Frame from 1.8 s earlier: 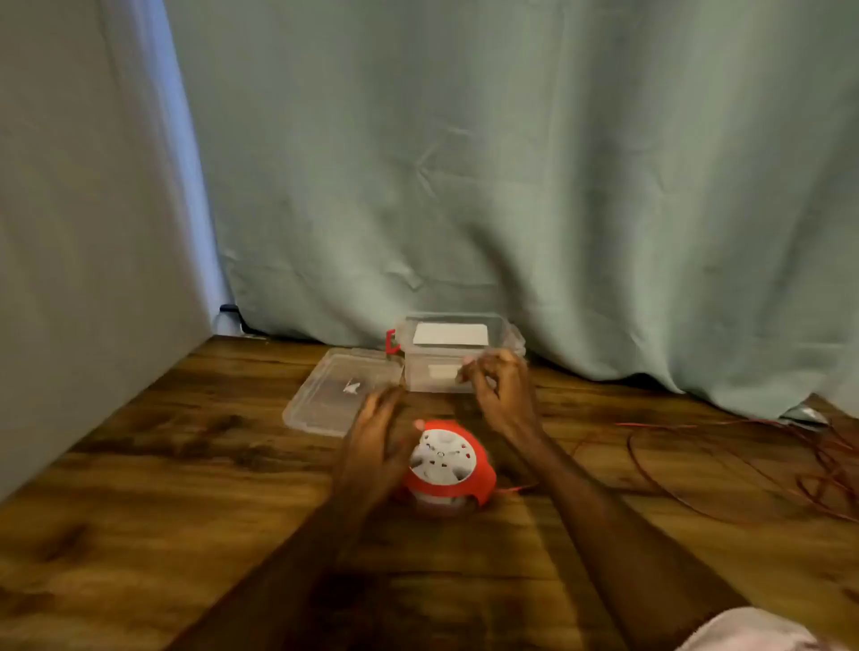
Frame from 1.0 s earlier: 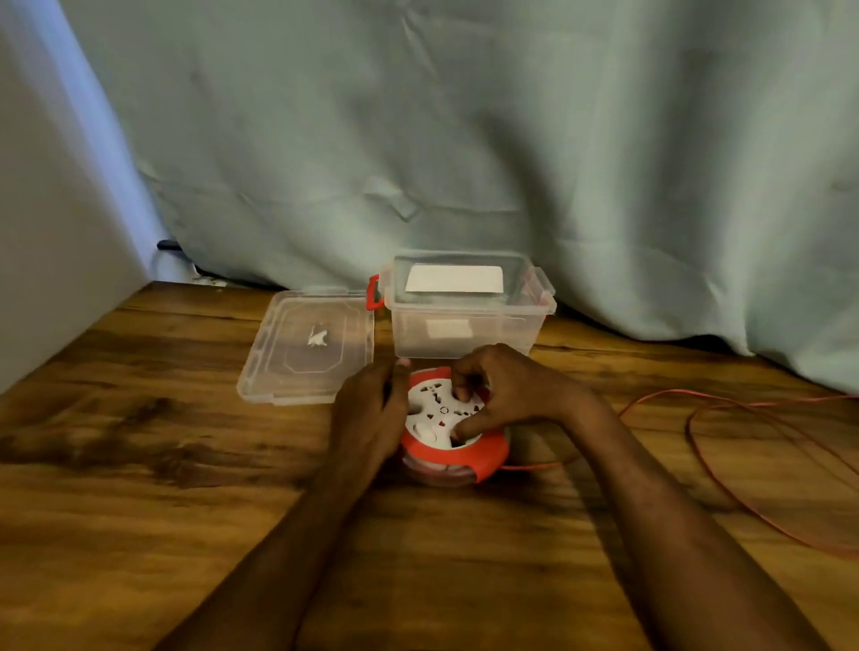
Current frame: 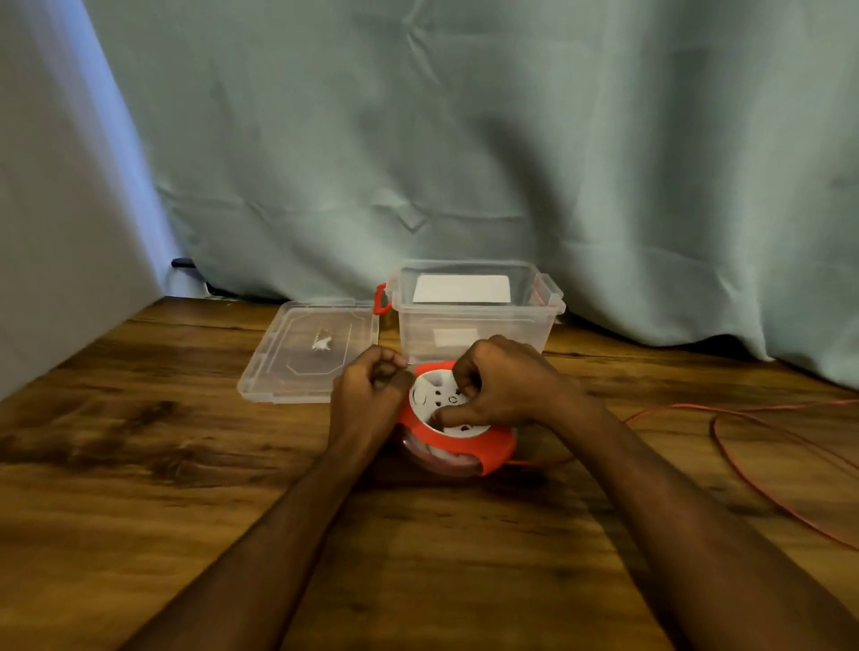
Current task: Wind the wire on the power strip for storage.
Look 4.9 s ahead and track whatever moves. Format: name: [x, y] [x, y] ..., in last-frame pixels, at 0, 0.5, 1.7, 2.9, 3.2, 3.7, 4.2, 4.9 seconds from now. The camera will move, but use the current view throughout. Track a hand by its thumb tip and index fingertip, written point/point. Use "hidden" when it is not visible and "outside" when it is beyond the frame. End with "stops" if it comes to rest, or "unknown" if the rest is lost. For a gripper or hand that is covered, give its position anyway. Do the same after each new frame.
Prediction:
round orange and white power strip reel with cord: [455, 415] [440, 411] [449, 422] [450, 429] [450, 429] [452, 431] stops
left hand: [407, 369]/[407, 366] [398, 357]/[411, 348] [404, 368]/[411, 359] [405, 369]/[413, 359] [405, 371]/[415, 359] stops
right hand: [433, 421]/[473, 400] [466, 407]/[444, 374] [426, 420]/[482, 405] [438, 430]/[494, 414] [469, 411]/[452, 395] [470, 432]/[452, 384] [431, 430]/[490, 421] [482, 422]/[439, 386]

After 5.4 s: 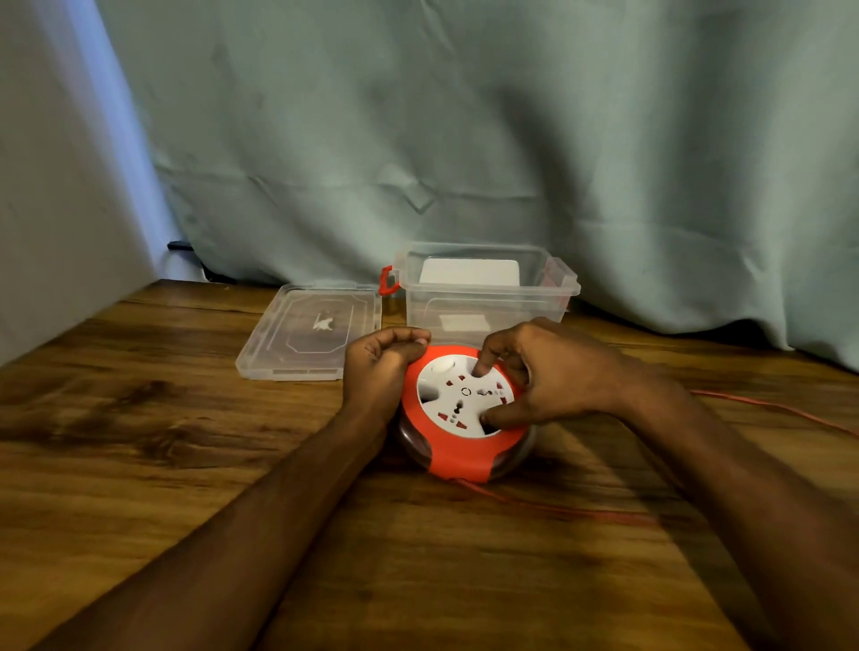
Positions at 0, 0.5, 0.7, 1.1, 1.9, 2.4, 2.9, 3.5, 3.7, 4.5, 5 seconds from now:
right hand: [480, 419]/[473, 367] [448, 416]/[508, 394] [435, 405]/[497, 392] [490, 402]/[450, 356] [491, 417]/[460, 367] [452, 420]/[511, 396] [494, 400]/[452, 369] [490, 417]/[458, 368] [477, 430]/[488, 382] [502, 399]/[464, 370] [483, 429]/[474, 375]

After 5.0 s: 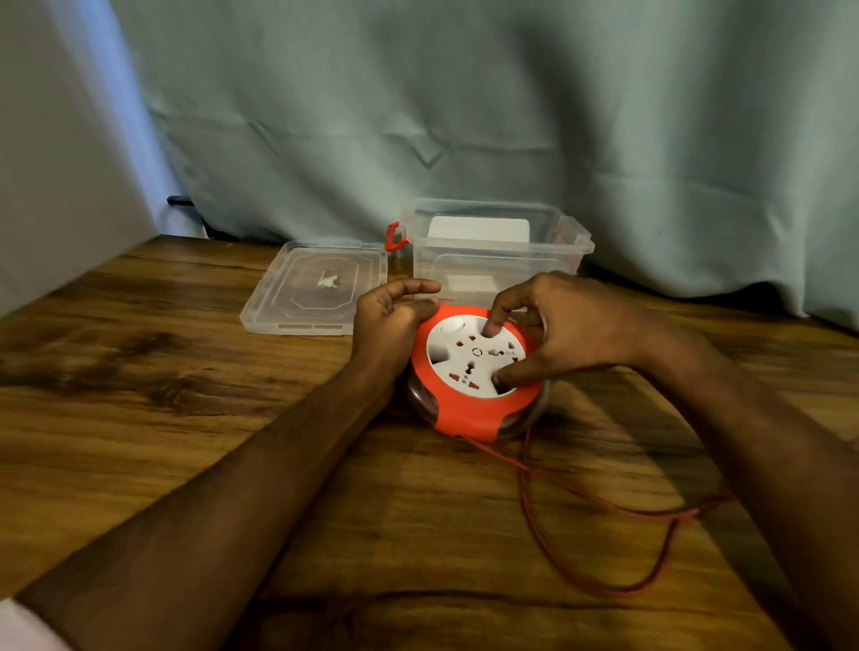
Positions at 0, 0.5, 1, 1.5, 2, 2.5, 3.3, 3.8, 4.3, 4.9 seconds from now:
right hand: [492, 383]/[483, 331] [459, 368]/[526, 365] [507, 360]/[459, 328] [496, 380]/[474, 328] [462, 374]/[524, 361] [512, 359]/[456, 328] [480, 379]/[501, 340] [470, 351]/[513, 350] [503, 371]/[463, 326] [474, 387]/[522, 357]

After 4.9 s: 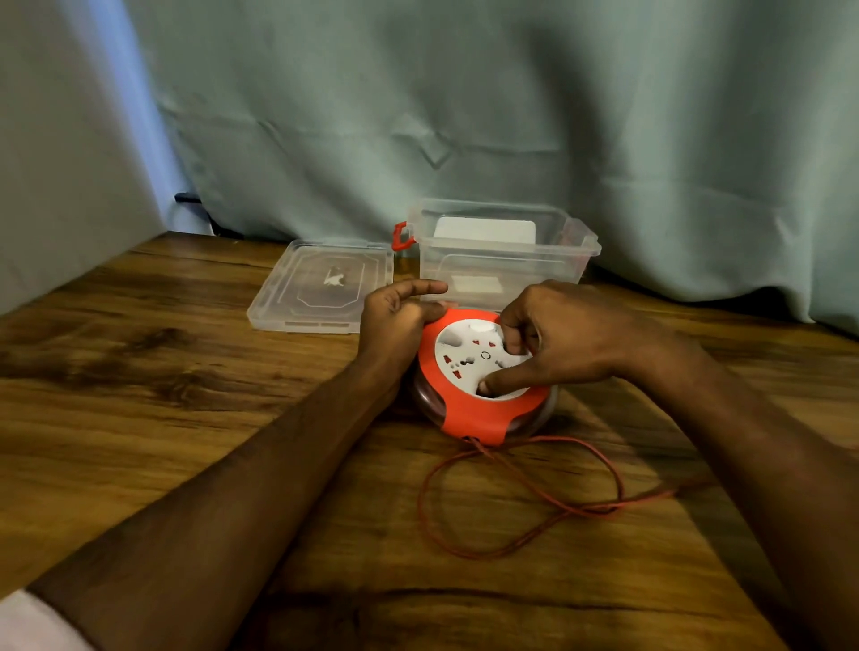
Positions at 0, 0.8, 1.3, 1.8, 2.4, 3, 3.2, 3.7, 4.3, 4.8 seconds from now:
round orange and white power strip reel with cord: [485, 373] [489, 379] [489, 378] [482, 369] [482, 358] [480, 357] [478, 360] [488, 351] [493, 381] [493, 382]
left hand: [434, 313]/[443, 291] [440, 315]/[449, 288] [439, 314]/[451, 292] [430, 315]/[443, 294] [422, 313]/[425, 278] [423, 314]/[404, 269] [423, 314]/[406, 267] [424, 318]/[408, 267] [435, 323]/[447, 279] [436, 324]/[452, 286]
right hand: [479, 387]/[528, 359] [520, 365]/[468, 331] [490, 392]/[517, 358] [476, 410]/[503, 383] [526, 416]/[539, 401] [555, 409]/[572, 394] [549, 379]/[573, 391] [625, 374]/[622, 344] [518, 378]/[484, 345] [501, 396]/[508, 349]

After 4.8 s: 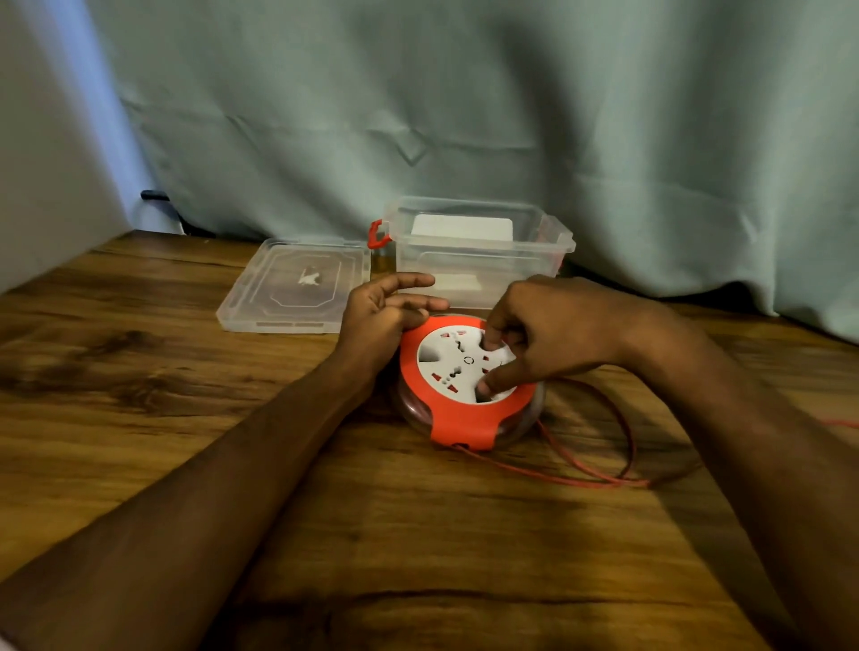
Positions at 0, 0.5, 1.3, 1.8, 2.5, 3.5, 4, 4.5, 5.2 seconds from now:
left hand: [412, 322]/[429, 284] [402, 316]/[420, 287] [423, 305]/[425, 292] [417, 310]/[421, 296] [414, 312]/[422, 294] [412, 309]/[421, 296] [415, 308]/[424, 293] stops
right hand: [477, 393]/[484, 347] [423, 347]/[484, 350] [473, 386]/[462, 336] [429, 370]/[490, 356] [480, 378]/[452, 333] [481, 373]/[442, 334] [447, 386]/[503, 362] [443, 369]/[495, 364] [472, 392]/[466, 346]

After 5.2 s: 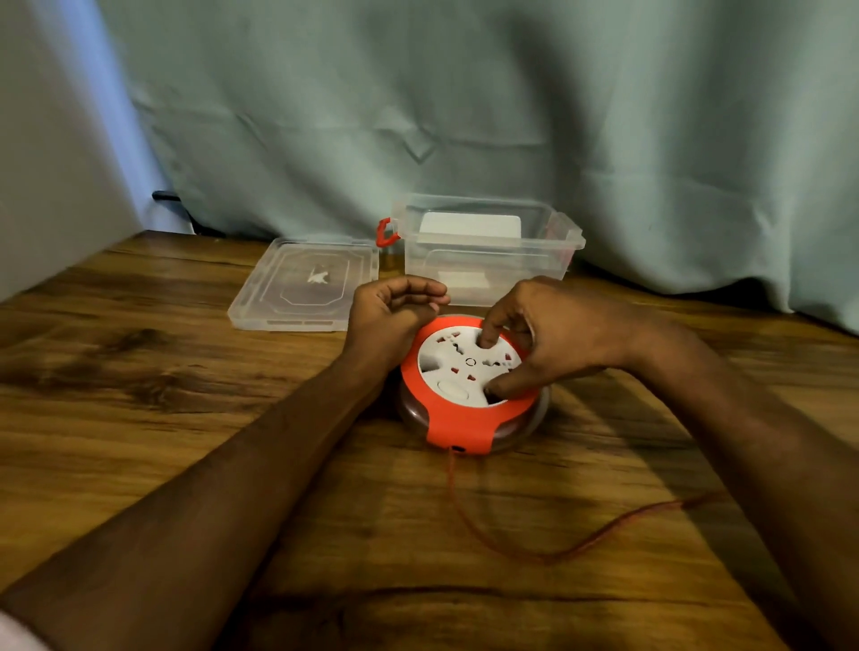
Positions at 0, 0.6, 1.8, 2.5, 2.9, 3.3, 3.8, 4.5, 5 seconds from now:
round orange and white power strip reel with cord: [472, 381] [467, 374] [458, 360] [460, 365] [457, 365] [465, 368] [472, 380] stops
left hand: [427, 311]/[438, 292] [442, 303]/[446, 318] [418, 302]/[429, 293] [422, 305]/[435, 293] [420, 304]/[435, 292] [425, 305]/[439, 294] [429, 314]/[451, 309] stops
right hand: [482, 390]/[476, 343] [472, 385]/[476, 336] [474, 366]/[457, 310] [476, 373]/[466, 317] [444, 373]/[489, 361] [482, 347]/[446, 318] [501, 378]/[456, 332] [471, 394]/[498, 366] [446, 382]/[508, 382]

